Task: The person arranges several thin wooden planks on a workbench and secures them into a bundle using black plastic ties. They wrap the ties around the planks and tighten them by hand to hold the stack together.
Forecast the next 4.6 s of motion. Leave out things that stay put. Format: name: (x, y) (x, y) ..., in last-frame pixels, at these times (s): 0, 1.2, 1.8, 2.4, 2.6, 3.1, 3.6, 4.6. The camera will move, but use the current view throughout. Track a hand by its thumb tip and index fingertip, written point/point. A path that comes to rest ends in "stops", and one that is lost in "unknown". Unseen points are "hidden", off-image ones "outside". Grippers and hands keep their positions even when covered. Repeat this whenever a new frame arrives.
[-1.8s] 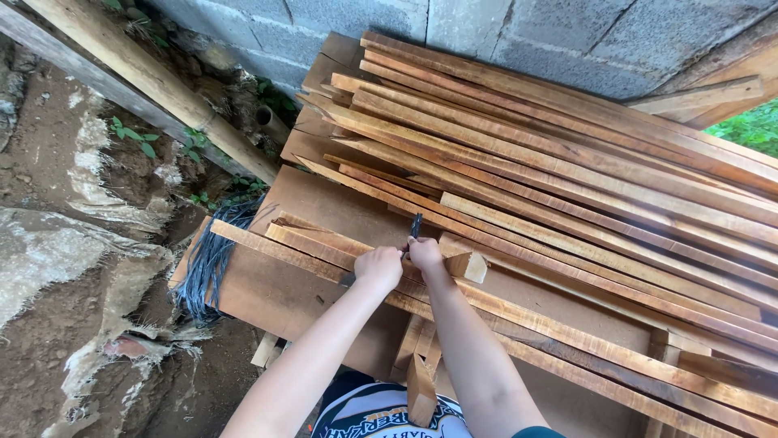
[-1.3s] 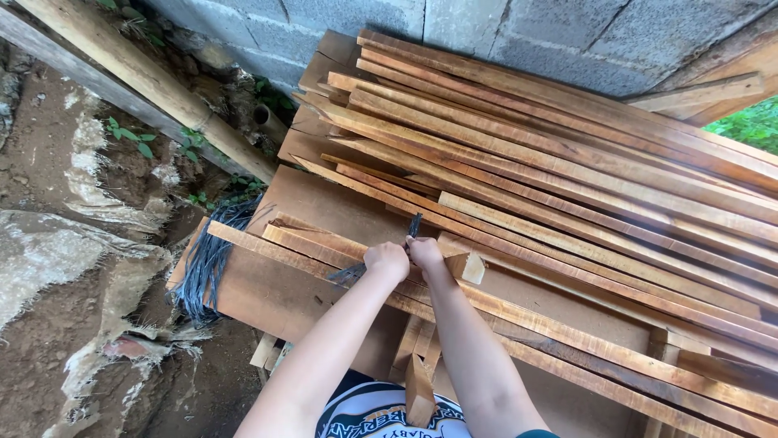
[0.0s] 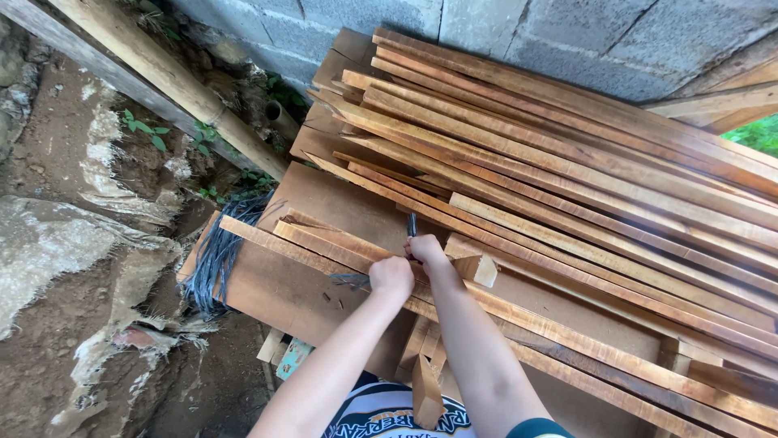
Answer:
right hand: (410, 238)/(405, 245) (410, 253)/(410, 256) (406, 250)/(401, 249) (404, 256)/(405, 256) (405, 255)/(406, 257) (403, 237)/(401, 244) (418, 247)/(438, 223) (408, 248)/(408, 255)

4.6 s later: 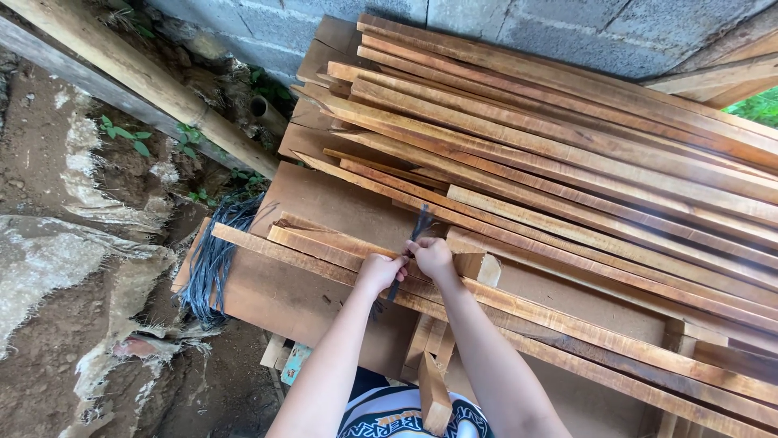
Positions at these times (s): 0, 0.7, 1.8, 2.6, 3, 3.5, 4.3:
left hand: (410, 262)/(407, 276) (408, 259)/(404, 274) (360, 258)/(362, 261) (406, 235)/(415, 219) (399, 250)/(400, 255) (393, 263)/(393, 261) (408, 249)/(410, 248)

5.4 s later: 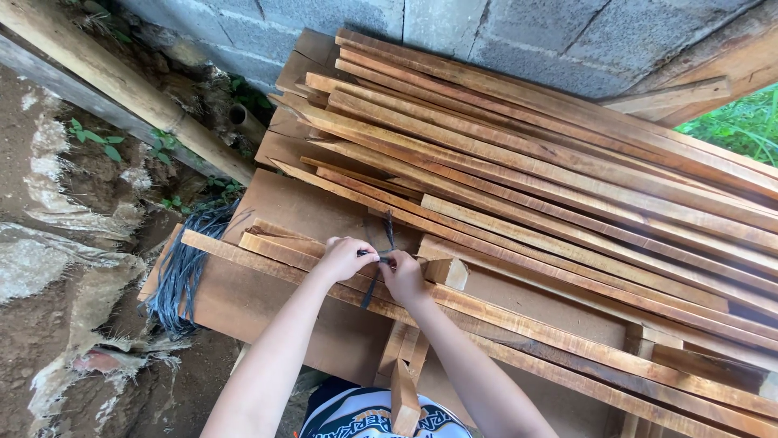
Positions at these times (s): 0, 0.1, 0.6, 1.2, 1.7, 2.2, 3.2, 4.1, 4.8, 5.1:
black plastic tie: (382, 258) (380, 258) (376, 262) (374, 253) (376, 254) (375, 253) (356, 266) stops
bundle of thin wooden planks: (511, 335) (511, 335) (511, 335) (511, 335) (511, 335) (511, 335) (514, 339) (499, 322) stops
left hand: (376, 258)/(374, 257) (372, 259)/(372, 259) (364, 253)/(366, 253) (369, 249)/(369, 246) (377, 260)/(372, 260) (374, 264)/(371, 265) (357, 279)/(367, 294) (177, 304)/(179, 301) (155, 284)/(156, 282) (159, 284)/(161, 279)
right hand: (379, 265)/(383, 262) (381, 263)/(384, 262) (386, 288)/(394, 294) (370, 257)/(376, 257) (373, 243)/(369, 250) (370, 241)/(367, 245) (364, 282)/(386, 275) (181, 302)/(187, 296) (174, 283)/(177, 276) (166, 277)/(171, 275)

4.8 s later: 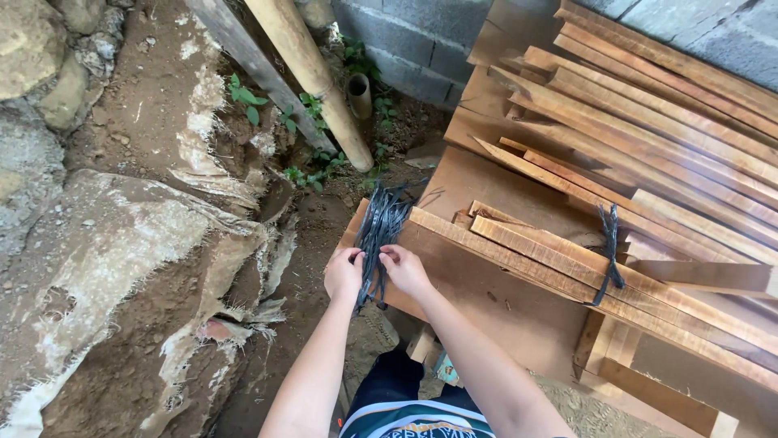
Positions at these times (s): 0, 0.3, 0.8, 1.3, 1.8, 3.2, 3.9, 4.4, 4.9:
black plastic tie: (376, 253) (373, 251) (420, 297) (553, 312) (675, 354) outside outside outside (761, 429)
bundle of thin wooden planks: (717, 328) (717, 328) (717, 328) (717, 328) (717, 328) (728, 355) (734, 367) (734, 367) (749, 356)
left hand: (365, 256)/(361, 254) (375, 257)/(373, 252) (368, 262)/(364, 256) (374, 271)/(360, 267) (635, 317)/(632, 312) outside outside outside outside
right hand: (381, 257)/(380, 250) (375, 250)/(375, 248) (424, 237)/(416, 240) (572, 248)/(565, 252) (672, 301)/(657, 305) outside outside outside outside

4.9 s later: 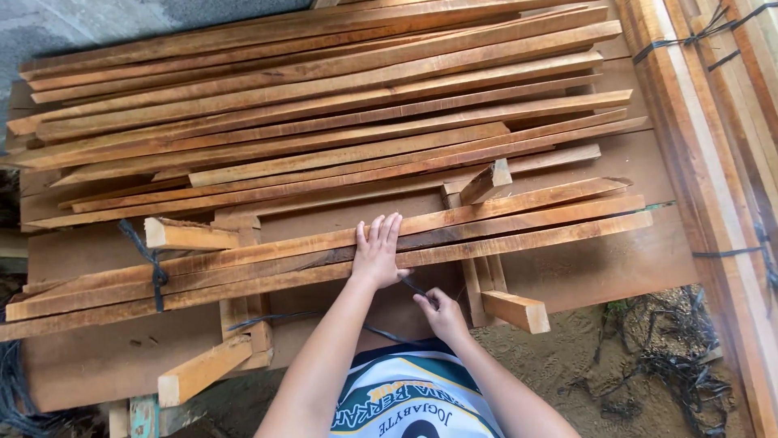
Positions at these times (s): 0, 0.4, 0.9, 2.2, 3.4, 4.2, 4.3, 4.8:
black plastic tie: (416, 292) (410, 287) (412, 299) (406, 223) (423, 204) (417, 215) stops
bundle of thin wooden planks: (328, 257) (336, 262) (336, 274) (333, 263) stops
left hand: (402, 274)/(397, 218) (407, 226)/(404, 225) (412, 231)/(394, 238) (400, 206)/(408, 219) (435, 201)/(431, 217) (418, 218)/(417, 218) stops
right hand: (415, 300)/(421, 303) (405, 293)/(410, 294) (418, 275)/(412, 284) (442, 178)/(416, 185) (417, 219)/(414, 218) (427, 205)/(420, 213) (423, 208)/(423, 211) (423, 229)/(419, 225)

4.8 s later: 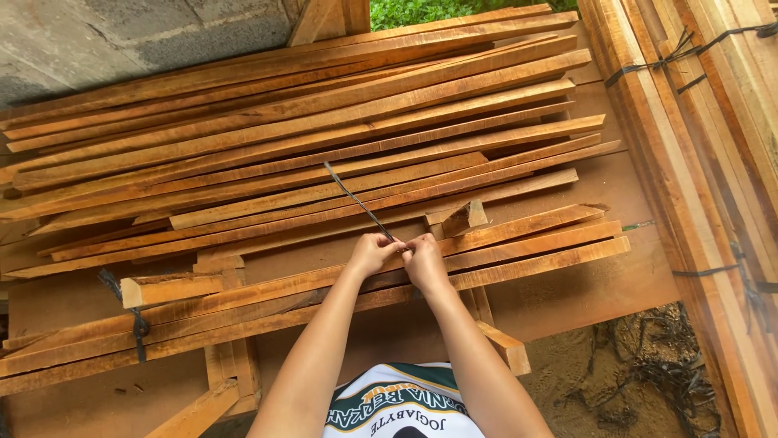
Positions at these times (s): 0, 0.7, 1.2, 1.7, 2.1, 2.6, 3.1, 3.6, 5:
left hand: (402, 247)/(400, 246) (394, 226)/(400, 235) (387, 221)/(395, 227) (389, 209)/(397, 218) (393, 310)/(379, 251) (389, 309)/(382, 254) (392, 235)/(389, 248) (390, 224)/(398, 231) (385, 297)/(387, 247)
right hand: (410, 254)/(406, 250) (404, 241)/(399, 241) (406, 255)/(405, 267) (399, 267)/(402, 273) (395, 268)/(401, 274) (396, 257)/(402, 268) (395, 253)/(400, 265) (394, 249)/(399, 264) (399, 265)/(400, 278)

